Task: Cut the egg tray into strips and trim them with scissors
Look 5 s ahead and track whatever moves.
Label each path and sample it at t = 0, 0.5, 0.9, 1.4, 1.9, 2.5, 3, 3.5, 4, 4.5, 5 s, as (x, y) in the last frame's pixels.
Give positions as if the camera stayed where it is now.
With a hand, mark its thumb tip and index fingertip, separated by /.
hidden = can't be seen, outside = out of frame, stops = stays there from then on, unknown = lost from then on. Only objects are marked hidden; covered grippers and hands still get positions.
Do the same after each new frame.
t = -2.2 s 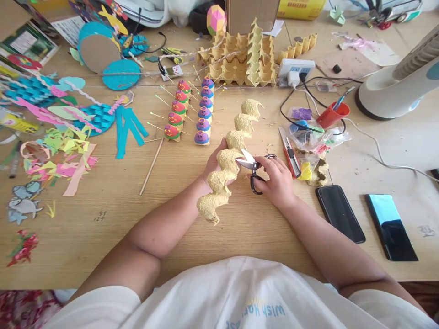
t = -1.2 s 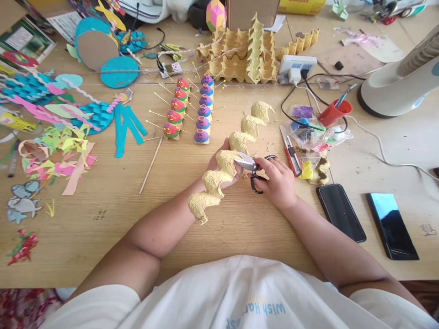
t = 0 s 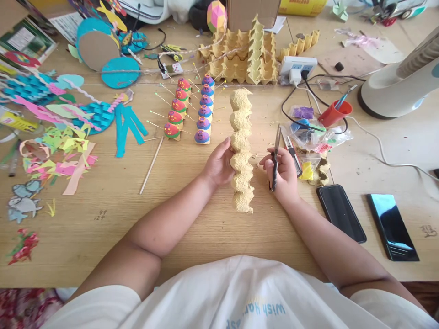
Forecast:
pale yellow egg tray strip: (241, 151) (229, 151) (226, 155) (229, 157) (229, 157) (230, 157) (241, 152) (233, 150) (227, 147) stops
black-handled scissors: (276, 157) (264, 165) (247, 175) (248, 176) (247, 178) (259, 170) (268, 164) (259, 171) (250, 174) stops
left hand: (229, 136)/(241, 138) (221, 133)/(230, 136) (223, 135)/(229, 146) (229, 137)/(239, 140) (229, 137)/(236, 143) (229, 134)/(236, 140) (232, 134)/(247, 141) (220, 127)/(233, 134) (212, 127)/(225, 129) stops
right hand: (265, 160)/(268, 151) (253, 172)/(257, 160) (247, 179)/(246, 167) (247, 181)/(244, 169) (248, 181)/(244, 169) (249, 174)/(256, 164) (253, 171)/(258, 162) (251, 176)/(254, 167) (247, 179)/(247, 167) stops

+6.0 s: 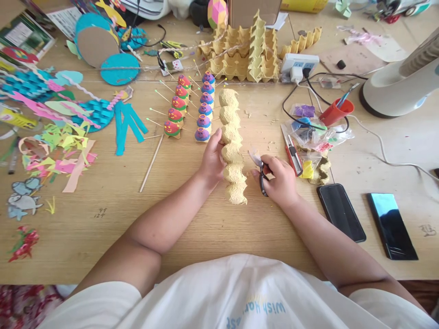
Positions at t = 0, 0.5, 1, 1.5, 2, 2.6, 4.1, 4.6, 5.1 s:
pale yellow egg tray strip: (232, 146) (246, 159) (252, 180) (231, 164) (239, 186) (230, 179) (206, 155) (210, 158) (209, 161)
black-handled scissors: (261, 168) (293, 153) (310, 152) (299, 153) (293, 151) (292, 153) (265, 165) stops
left hand: (221, 127)/(234, 131) (239, 143)/(247, 156) (258, 165)/(258, 173) (239, 148)/(245, 149) (256, 160)/(256, 165) (254, 150)/(256, 144) (230, 136)/(236, 128) (235, 141)/(235, 132) (238, 142)/(235, 141)
right hand: (252, 170)/(257, 164) (279, 153)/(284, 146) (295, 151)/(298, 139) (285, 152)/(288, 142) (282, 149)/(283, 142) (282, 148)/(280, 149) (246, 172)/(256, 158) (245, 175)/(251, 157) (247, 173)/(256, 159)

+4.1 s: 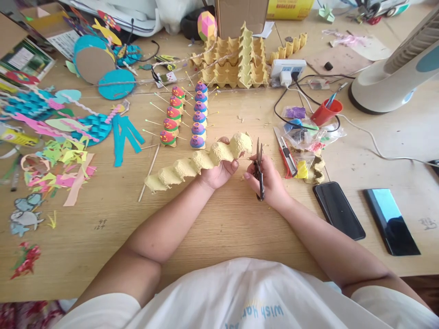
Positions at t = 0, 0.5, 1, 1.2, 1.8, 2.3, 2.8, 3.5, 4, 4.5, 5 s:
pale yellow egg tray strip: (201, 162) (205, 164) (204, 167) (202, 167) (202, 171) (198, 174) (195, 165) (193, 165) stops
left hand: (223, 141)/(229, 133) (229, 146)/(228, 137) (231, 147)/(228, 146) (229, 144)/(229, 147) (226, 148)/(226, 144) (222, 143)/(225, 138) (222, 142)/(224, 139) (227, 144)/(229, 141) (225, 141)/(228, 139) (226, 144)/(227, 141) (229, 145)/(226, 143)
right hand: (241, 176)/(249, 162) (241, 179)/(246, 161) (242, 177)/(250, 162) (243, 175)/(250, 163) (245, 172)/(250, 167) (245, 169)/(251, 170) (245, 169)/(251, 173) (250, 171)/(249, 173) (244, 174)/(249, 174) stops

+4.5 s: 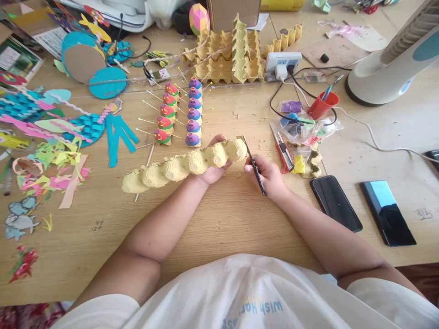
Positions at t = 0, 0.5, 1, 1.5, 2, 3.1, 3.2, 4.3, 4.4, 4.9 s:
pale yellow egg tray strip: (187, 164) (186, 162) (182, 164) (160, 163) (158, 152) (193, 124) (203, 120) (192, 101) (191, 99) (205, 97)
black-handled scissors: (253, 164) (253, 163) (253, 166) (251, 167) (251, 167) (262, 155) (264, 155) (252, 165) (252, 165) (268, 156)
left hand: (221, 140)/(223, 138) (224, 142)/(222, 139) (223, 138)/(222, 142) (221, 135)/(221, 141) (219, 134)/(222, 137) (238, 154)/(237, 149) (237, 153)/(238, 147) (208, 126)/(222, 133) (207, 126)/(223, 132) (223, 138)/(234, 142)
right hand: (239, 166)/(248, 171) (239, 167)/(248, 171) (240, 171)/(244, 169) (237, 173)/(247, 173) (237, 171)/(247, 174) (252, 159)/(253, 153) (256, 157)/(256, 153) (237, 175)/(243, 162) (237, 174)/(243, 161) (247, 163)/(257, 151)

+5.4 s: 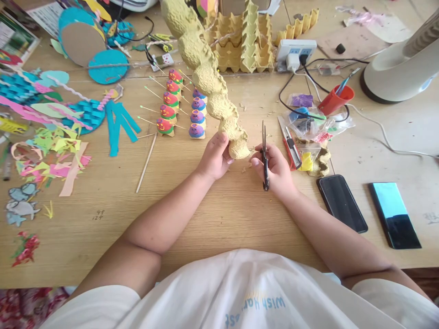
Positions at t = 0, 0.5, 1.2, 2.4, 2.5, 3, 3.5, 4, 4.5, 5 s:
pale yellow egg tray strip: (209, 82) (208, 96) (211, 93) (207, 93) (207, 92) (210, 94) (234, 102) (216, 112) (215, 146) (209, 167)
black-handled scissors: (265, 155) (258, 163) (254, 165) (253, 166) (251, 163) (260, 160) (270, 154) (283, 146) stops
left hand: (223, 120)/(234, 131) (213, 114)/(228, 122) (218, 119)/(223, 120) (219, 118)/(222, 124) (217, 118)/(223, 123) (219, 118)/(225, 125) (236, 133)/(244, 142) (251, 151)/(248, 148) (244, 149)/(243, 145) (239, 138)/(244, 148)
right hand: (247, 161)/(255, 150) (246, 164)/(249, 171) (243, 165)/(249, 176) (237, 169)/(246, 173) (237, 169)/(247, 174) (247, 163)/(251, 168) (252, 161)/(257, 150) (273, 143)/(268, 143) (277, 150)/(270, 144) (269, 150)/(270, 140)

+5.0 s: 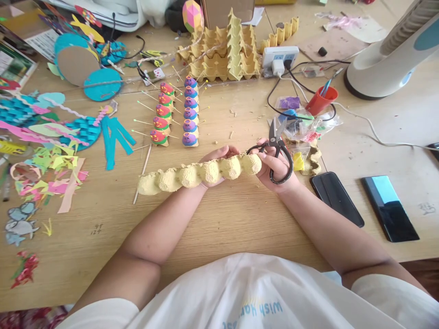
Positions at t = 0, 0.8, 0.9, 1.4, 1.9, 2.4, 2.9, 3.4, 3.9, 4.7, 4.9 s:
pale yellow egg tray strip: (202, 174) (189, 167) (189, 167) (194, 170) (196, 171) (195, 170) (194, 171) (192, 169) (192, 171) (186, 171) (186, 170)
black-handled scissors: (274, 149) (245, 162) (246, 163) (245, 169) (247, 168) (247, 169) (247, 168) (248, 165) (250, 167) (246, 171) (246, 169)
left hand: (229, 144)/(236, 152) (202, 130)/(213, 144) (200, 130)/(211, 143) (209, 140)/(215, 149) (211, 141)/(217, 151) (211, 140)/(214, 150) (210, 139)/(214, 149) (207, 137)/(212, 149) (207, 134)/(213, 152) (198, 133)/(205, 152) (199, 134)/(204, 153)
right hand: (258, 153)/(259, 143) (234, 174)/(240, 161) (234, 174)/(240, 161) (230, 181)/(239, 163) (231, 180)/(241, 162) (233, 176)/(241, 164) (233, 174)/(241, 166) (235, 169)/(244, 168) (238, 174)/(241, 168) (232, 176)/(239, 172) (231, 176)/(241, 174)

